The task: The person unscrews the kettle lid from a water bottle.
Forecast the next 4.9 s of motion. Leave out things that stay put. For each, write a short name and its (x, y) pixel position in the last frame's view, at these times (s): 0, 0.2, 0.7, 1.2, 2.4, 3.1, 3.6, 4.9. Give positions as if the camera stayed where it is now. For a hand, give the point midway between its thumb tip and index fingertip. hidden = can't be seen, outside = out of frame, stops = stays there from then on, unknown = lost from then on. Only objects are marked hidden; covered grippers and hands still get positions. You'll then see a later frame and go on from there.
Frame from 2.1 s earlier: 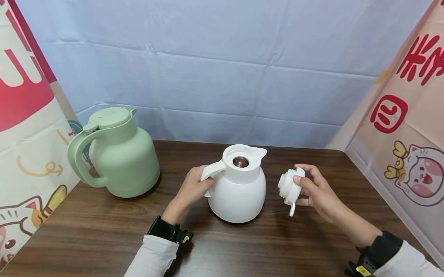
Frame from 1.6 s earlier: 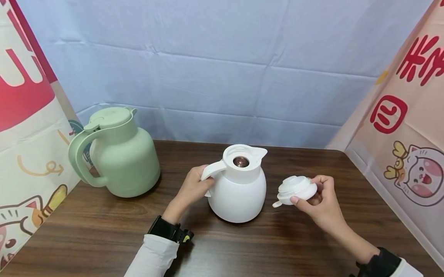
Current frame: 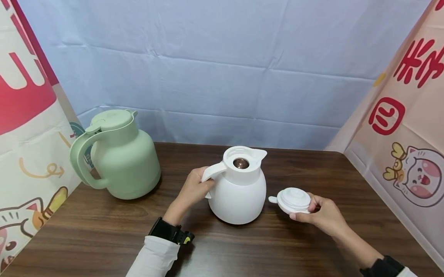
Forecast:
white thermos kettle: (237, 189) (237, 189) (237, 189) (238, 188) (238, 188) (237, 183) (237, 174) (236, 161)
white kettle lid: (293, 201) (293, 206) (296, 208) (293, 213) (292, 213) (287, 202) (283, 192) (275, 175)
left hand: (221, 179) (221, 179) (221, 178) (221, 178) (219, 180) (212, 173) (213, 167) (215, 154)
right hand: (306, 213) (305, 215) (304, 212) (300, 214) (300, 215) (295, 206) (290, 195) (282, 179)

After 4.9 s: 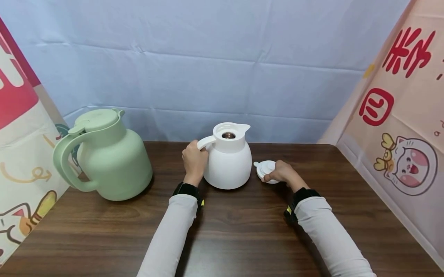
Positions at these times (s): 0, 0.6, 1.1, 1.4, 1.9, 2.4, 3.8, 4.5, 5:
white thermos kettle: (228, 158) (228, 153) (227, 152) (228, 151) (226, 149) stops
white kettle lid: (268, 171) (262, 165) stops
left hand: (206, 151) (208, 147) (209, 144) (209, 144) (209, 143) (209, 144) (208, 150) (201, 158) (194, 159)
right hand: (275, 174) (268, 167) (267, 165) (267, 165) (268, 165) (269, 163) (271, 155) (258, 158) (247, 163)

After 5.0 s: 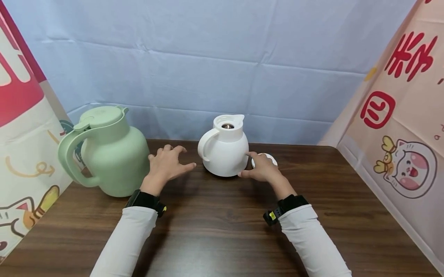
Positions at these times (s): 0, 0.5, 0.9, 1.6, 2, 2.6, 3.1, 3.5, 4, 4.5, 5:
left hand: (196, 158) (190, 160) (183, 161) (164, 155) (147, 148) (108, 138) (83, 141) (76, 151) (77, 152) (79, 154) (83, 158)
right hand: (248, 162) (235, 172) (221, 183) (206, 192) (195, 191) (185, 188) (177, 188) (175, 189) (177, 189) (178, 188) (183, 187)

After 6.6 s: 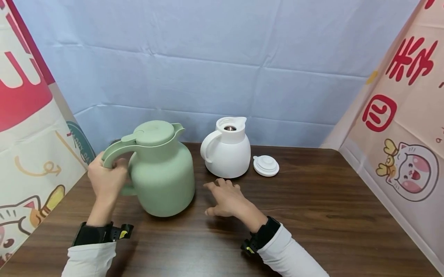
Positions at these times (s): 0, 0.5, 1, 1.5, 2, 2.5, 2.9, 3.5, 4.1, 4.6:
green thermos kettle: (161, 174) (174, 178) (184, 181) (192, 182) (203, 182) (216, 183) (225, 183) stops
left hand: (121, 166) (134, 168) (145, 168) (154, 168) (167, 167) (180, 166) (190, 166) stops
right hand: (210, 198) (219, 197) (231, 195) (240, 191) (247, 190) (255, 187) (263, 187) (266, 185) (268, 156) (259, 136)

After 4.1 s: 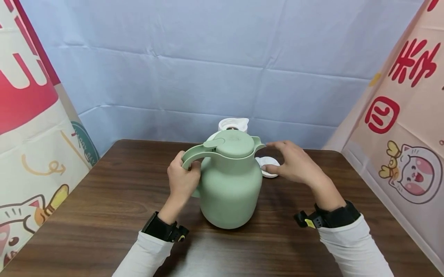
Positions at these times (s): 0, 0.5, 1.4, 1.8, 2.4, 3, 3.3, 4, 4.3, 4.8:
right hand: (271, 156) (261, 137) (228, 140) (221, 138) (219, 137) (219, 140) (219, 144) (219, 151) (219, 152) (227, 158)

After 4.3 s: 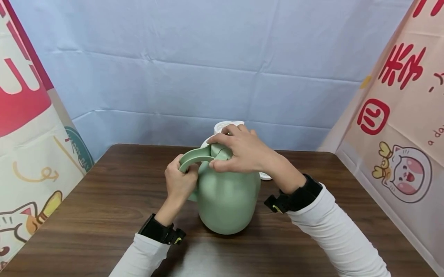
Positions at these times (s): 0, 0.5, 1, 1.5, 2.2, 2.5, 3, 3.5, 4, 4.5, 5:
right hand: (215, 154) (222, 161) (239, 167) (251, 165) (264, 154) (263, 150) (256, 138) (247, 131) (238, 130) (235, 129) (224, 131)

